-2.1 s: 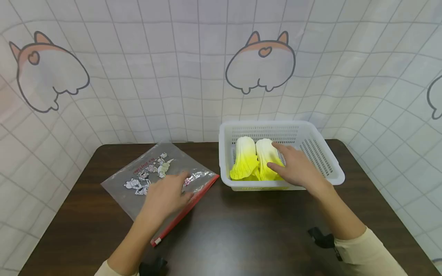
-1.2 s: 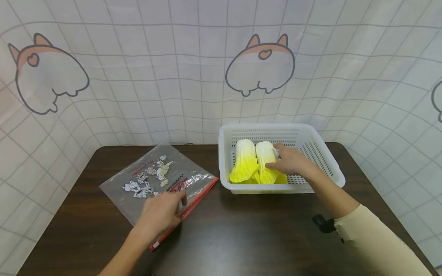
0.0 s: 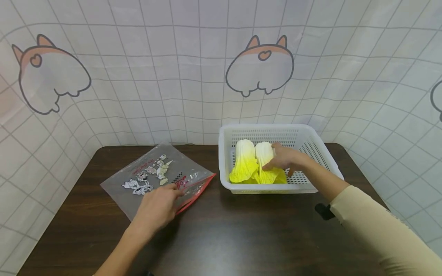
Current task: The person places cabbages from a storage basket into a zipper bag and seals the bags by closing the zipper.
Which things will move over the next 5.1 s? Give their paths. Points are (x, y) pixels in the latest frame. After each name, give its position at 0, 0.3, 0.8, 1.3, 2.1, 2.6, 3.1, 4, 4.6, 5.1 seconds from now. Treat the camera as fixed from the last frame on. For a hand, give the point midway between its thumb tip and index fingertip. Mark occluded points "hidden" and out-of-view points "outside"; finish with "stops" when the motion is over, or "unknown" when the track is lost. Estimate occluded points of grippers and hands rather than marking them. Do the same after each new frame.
clear zipper bag with red seal: (157, 186) (156, 184) (155, 180) (156, 176) (157, 170) (161, 168) (167, 169) (171, 168) stops
yellow and white napa cabbage: (267, 163) (267, 164) (268, 163) (272, 162) (280, 156) (274, 152) (262, 150) (225, 173) (212, 178) (210, 180)
left hand: (181, 197) (177, 191) (170, 188) (168, 182) (162, 174) (163, 170) (162, 165) (166, 162) (171, 163) (178, 167)
right hand: (265, 156) (265, 155) (265, 155) (268, 152) (276, 144) (271, 139) (260, 137) (223, 159) (209, 171) (205, 173)

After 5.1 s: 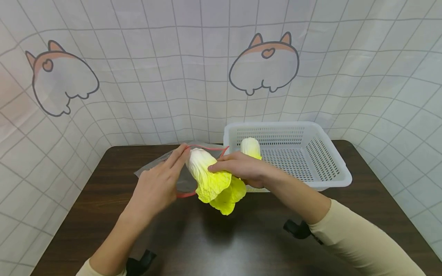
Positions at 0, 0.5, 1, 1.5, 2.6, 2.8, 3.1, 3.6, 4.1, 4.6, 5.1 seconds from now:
yellow and white napa cabbage: (213, 179) (212, 173) (207, 175) (206, 172) (198, 176) (196, 177) (194, 175) (193, 169) (189, 168) (187, 164) (187, 160)
left hand: (182, 166) (186, 170) (188, 172) (190, 173) (190, 170) (189, 170) (186, 170) (183, 173) (179, 173) (178, 169) (175, 168)
right hand: (209, 172) (205, 166) (202, 167) (204, 164) (200, 168) (200, 170) (200, 166) (202, 161) (193, 161) (186, 167) (190, 160)

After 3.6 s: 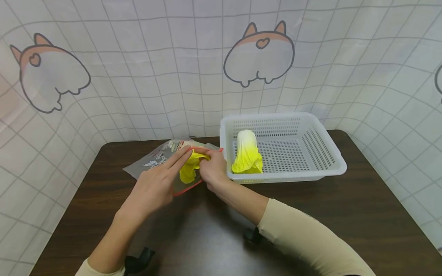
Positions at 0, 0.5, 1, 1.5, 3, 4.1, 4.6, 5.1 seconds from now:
yellow and white napa cabbage: (190, 163) (186, 163) (184, 159) (184, 155) (188, 156) (192, 162) stops
left hand: (181, 168) (177, 167) (175, 164) (172, 163) (174, 156) stops
right hand: (199, 155) (190, 155) (184, 162) (187, 155) (186, 170) (192, 178) (203, 164) (227, 141)

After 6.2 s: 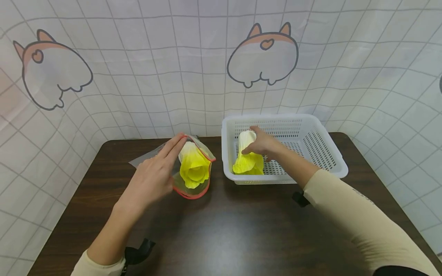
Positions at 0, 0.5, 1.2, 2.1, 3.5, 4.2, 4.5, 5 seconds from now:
yellow and white napa cabbage: (248, 153) (247, 154) (246, 154) (249, 151) (238, 156) (216, 191) (204, 192) (199, 188)
right hand: (245, 140) (242, 143) (241, 144) (244, 136) (232, 137) (207, 169) (198, 172) (192, 178)

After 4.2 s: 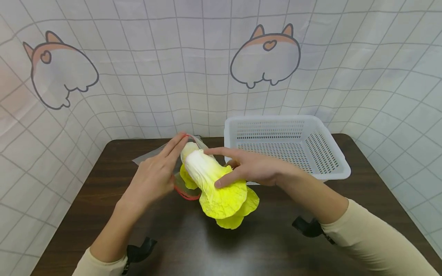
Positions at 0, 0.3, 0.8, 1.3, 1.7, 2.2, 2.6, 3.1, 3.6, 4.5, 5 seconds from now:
yellow and white napa cabbage: (219, 188) (207, 189) (202, 186) (200, 182) (199, 175) (195, 172) (194, 168) (193, 163) (189, 162) hidden hidden
left hand: (178, 155) (182, 154) (181, 155) (186, 158) (184, 158) (189, 159) (186, 159) (187, 160) (188, 162) (192, 159) (194, 158)
right hand: (210, 168) (200, 171) (195, 177) (192, 171) (191, 167) (192, 168) (192, 159) (193, 158) (188, 158) unknown

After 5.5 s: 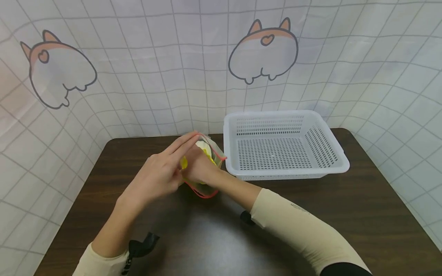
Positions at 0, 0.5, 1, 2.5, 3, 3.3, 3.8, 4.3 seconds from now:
clear zipper bag with red seal: (193, 163) (192, 163) (191, 158) (185, 158) stops
yellow and white napa cabbage: (205, 153) (205, 153) (205, 153) (198, 160) (197, 161) (195, 159) stops
yellow and white napa cabbage: (183, 163) (180, 161) (173, 157) (170, 165) stops
left hand: (187, 152) (178, 151) (169, 159) (144, 154) (140, 146) (132, 140) (133, 145) (136, 143)
right hand: (182, 162) (188, 157) (224, 148) (226, 124) (226, 119) (225, 119) (229, 115) (200, 117)

